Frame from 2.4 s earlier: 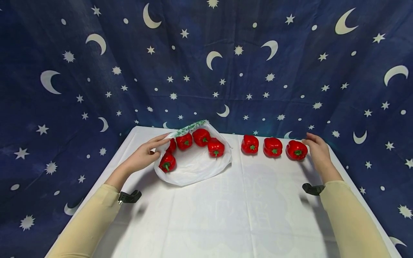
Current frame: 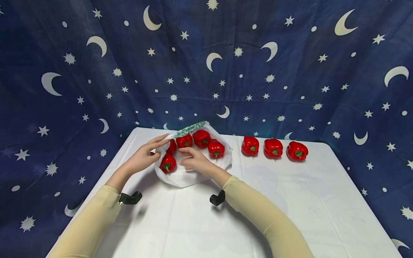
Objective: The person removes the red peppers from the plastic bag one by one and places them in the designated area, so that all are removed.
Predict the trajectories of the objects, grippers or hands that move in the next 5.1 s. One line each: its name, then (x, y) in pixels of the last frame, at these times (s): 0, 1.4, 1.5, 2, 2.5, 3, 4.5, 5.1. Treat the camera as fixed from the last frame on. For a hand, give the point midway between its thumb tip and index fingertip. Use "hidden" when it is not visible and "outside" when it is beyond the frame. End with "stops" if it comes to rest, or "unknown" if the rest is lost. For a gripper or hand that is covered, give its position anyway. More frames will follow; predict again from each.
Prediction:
red bell pepper: (168, 164) (169, 165) (170, 165) (189, 165) (190, 165) (189, 165) (230, 162) (276, 160)
right hand: (180, 156) (170, 156) (172, 157) (191, 158) (193, 159) (190, 161) (236, 157) (283, 154)

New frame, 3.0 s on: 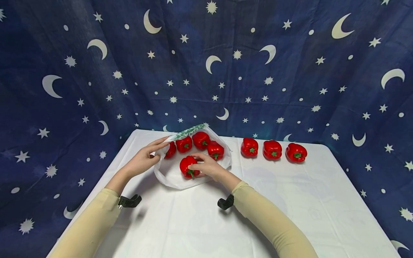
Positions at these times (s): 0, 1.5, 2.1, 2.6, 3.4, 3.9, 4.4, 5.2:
red bell pepper: (189, 167) (230, 163) (275, 161) (304, 155) (321, 152) (319, 154) stops
right hand: (190, 162) (235, 159) (282, 155) (312, 149) (330, 147) (331, 151) (333, 152) (337, 150)

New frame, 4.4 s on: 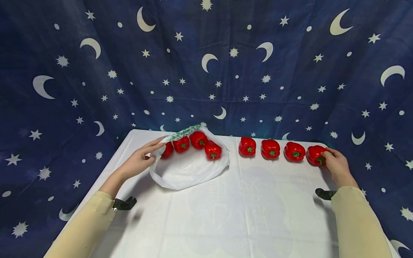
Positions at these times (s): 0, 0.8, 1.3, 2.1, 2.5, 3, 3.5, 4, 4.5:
red bell pepper: (181, 144) (181, 144) (181, 144) (181, 144) (181, 144) (181, 144) (178, 144) (178, 145) (182, 161)
right hand: (331, 151) (335, 149) (302, 136) (215, 156) (192, 154) (183, 145) (180, 143) (180, 146) (184, 163)

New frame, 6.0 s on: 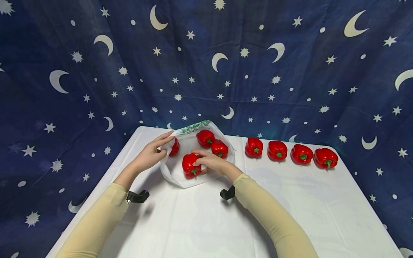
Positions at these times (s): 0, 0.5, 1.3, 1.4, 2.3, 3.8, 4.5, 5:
red bell pepper: (191, 165) (191, 165) (224, 168) (232, 167) (257, 173) stops
right hand: (193, 159) (193, 161) (228, 162) (236, 162) (262, 167) (261, 169) (270, 161) (250, 158)

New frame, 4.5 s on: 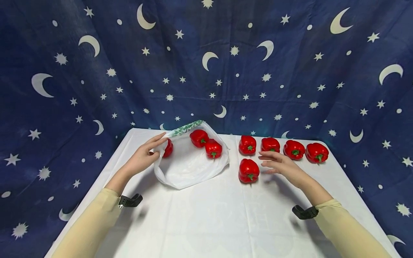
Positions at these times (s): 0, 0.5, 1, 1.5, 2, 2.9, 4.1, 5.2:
red bell pepper: (168, 148) (168, 148) (168, 148) (168, 148) (168, 148) (164, 148) (182, 161) (183, 164)
left hand: (163, 146) (163, 145) (162, 143) (160, 140) (159, 137) (156, 137) (157, 141) (162, 146)
right hand: (263, 158) (244, 156) (207, 161) (179, 159) (175, 151) (167, 145) (185, 159) (184, 159)

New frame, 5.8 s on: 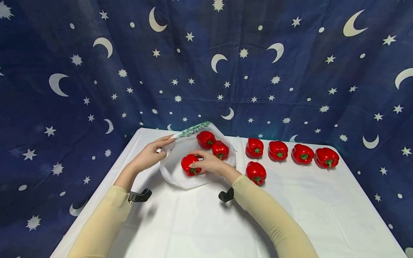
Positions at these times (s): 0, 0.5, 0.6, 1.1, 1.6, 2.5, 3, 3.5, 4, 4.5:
red bell pepper: (191, 165) (196, 162) (200, 161) (229, 157) (261, 157) (285, 175) (284, 177) stops
right hand: (190, 161) (197, 158) (201, 157) (231, 152) (266, 152) (290, 168) (289, 171) (288, 172) (292, 171) (287, 152)

